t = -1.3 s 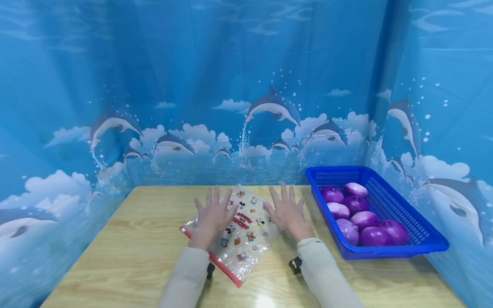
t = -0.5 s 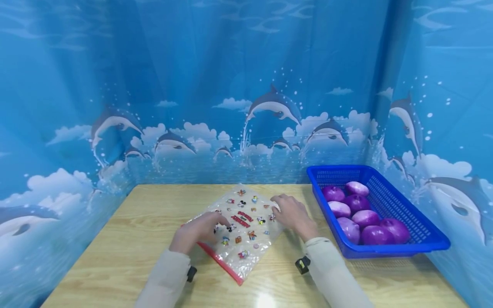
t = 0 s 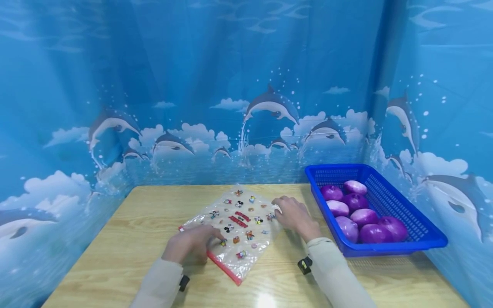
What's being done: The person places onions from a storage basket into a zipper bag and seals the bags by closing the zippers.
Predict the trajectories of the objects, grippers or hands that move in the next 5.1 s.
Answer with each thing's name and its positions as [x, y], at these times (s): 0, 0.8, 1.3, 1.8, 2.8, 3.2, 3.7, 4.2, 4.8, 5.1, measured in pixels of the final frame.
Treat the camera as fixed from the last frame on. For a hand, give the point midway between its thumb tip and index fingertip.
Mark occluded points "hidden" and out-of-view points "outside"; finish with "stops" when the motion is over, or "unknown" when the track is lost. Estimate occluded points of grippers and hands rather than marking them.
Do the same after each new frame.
clear cartoon-print bag with red zipper: [235, 230] [213, 225] [208, 224] [209, 221] [217, 222] [221, 222] stops
left hand: [211, 253] [222, 254] [230, 247] [233, 236] [246, 227] [245, 225] [247, 217] [237, 204] [233, 204] [232, 203]
right hand: [273, 208] [273, 213] [270, 215] [266, 216] [254, 219] [256, 220] [256, 224] stops

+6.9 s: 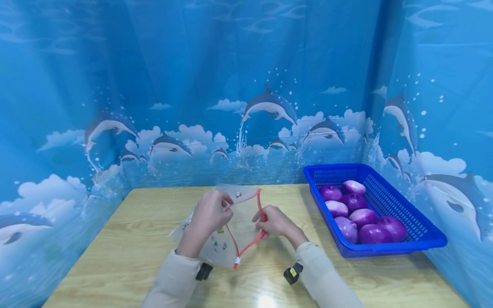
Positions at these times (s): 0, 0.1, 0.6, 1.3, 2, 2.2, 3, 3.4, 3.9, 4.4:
clear cartoon-print bag with red zipper: [223, 228] [224, 228] [226, 231] [228, 231] [228, 236] [229, 238] [230, 236] stops
right hand: [255, 225] [255, 224] [256, 217] [257, 211] [258, 214] [259, 214] [263, 214] stops

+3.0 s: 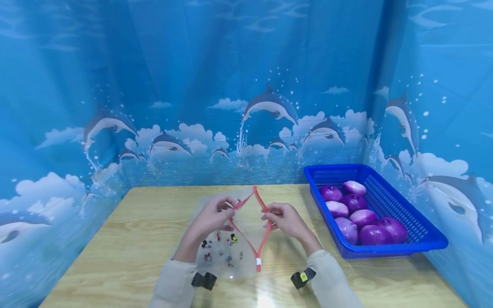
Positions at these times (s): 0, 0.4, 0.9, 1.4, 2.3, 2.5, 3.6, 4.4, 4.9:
right hand: [263, 214] [269, 214] [265, 214] [266, 212] [267, 215] [267, 216] [266, 217] [313, 190] [327, 204]

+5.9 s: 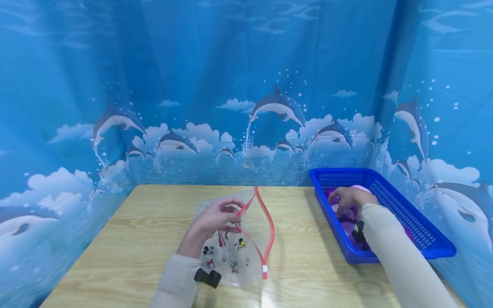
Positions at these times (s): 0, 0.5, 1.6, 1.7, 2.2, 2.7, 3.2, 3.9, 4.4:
purple onion with white patch: [342, 212] [341, 210] [340, 209] [340, 209] [342, 205] [341, 196] [330, 192] [306, 192] [285, 199]
right hand: [334, 210] [332, 209] [330, 204] [331, 205] [336, 199] [336, 189] [323, 186] [300, 189] [279, 195]

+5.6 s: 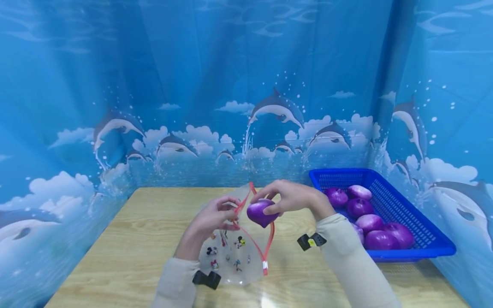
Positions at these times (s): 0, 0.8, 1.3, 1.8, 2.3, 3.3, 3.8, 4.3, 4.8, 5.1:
purple onion with white patch: [263, 212] [260, 214] [239, 230] stops
light purple onion: [357, 234] [357, 234] [357, 234] [357, 234] [357, 234] [357, 234] [357, 234] [353, 235] [354, 233] [353, 225]
right hand: [256, 209] [252, 211] [254, 209] [274, 196] [307, 193] [342, 221] [343, 226] [345, 229] [349, 230] [351, 222]

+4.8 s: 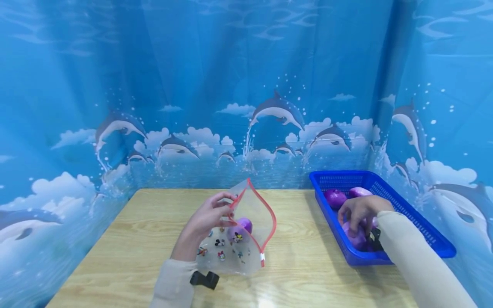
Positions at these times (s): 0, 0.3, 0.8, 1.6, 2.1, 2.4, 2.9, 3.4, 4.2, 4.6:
purple onion with white patch: [240, 230] [240, 230] [240, 230] [240, 231] [240, 231] [240, 230] [240, 231] [241, 231] [235, 232] [229, 232]
light purple onion: [354, 234] [354, 226] [350, 211] [328, 205] [307, 203] [295, 203] [277, 206] [262, 206] [249, 211] [243, 213]
right hand: [349, 231] [351, 223] [348, 209] [324, 203] [302, 202] [291, 203] [273, 206] [258, 205] [245, 212] [245, 212]

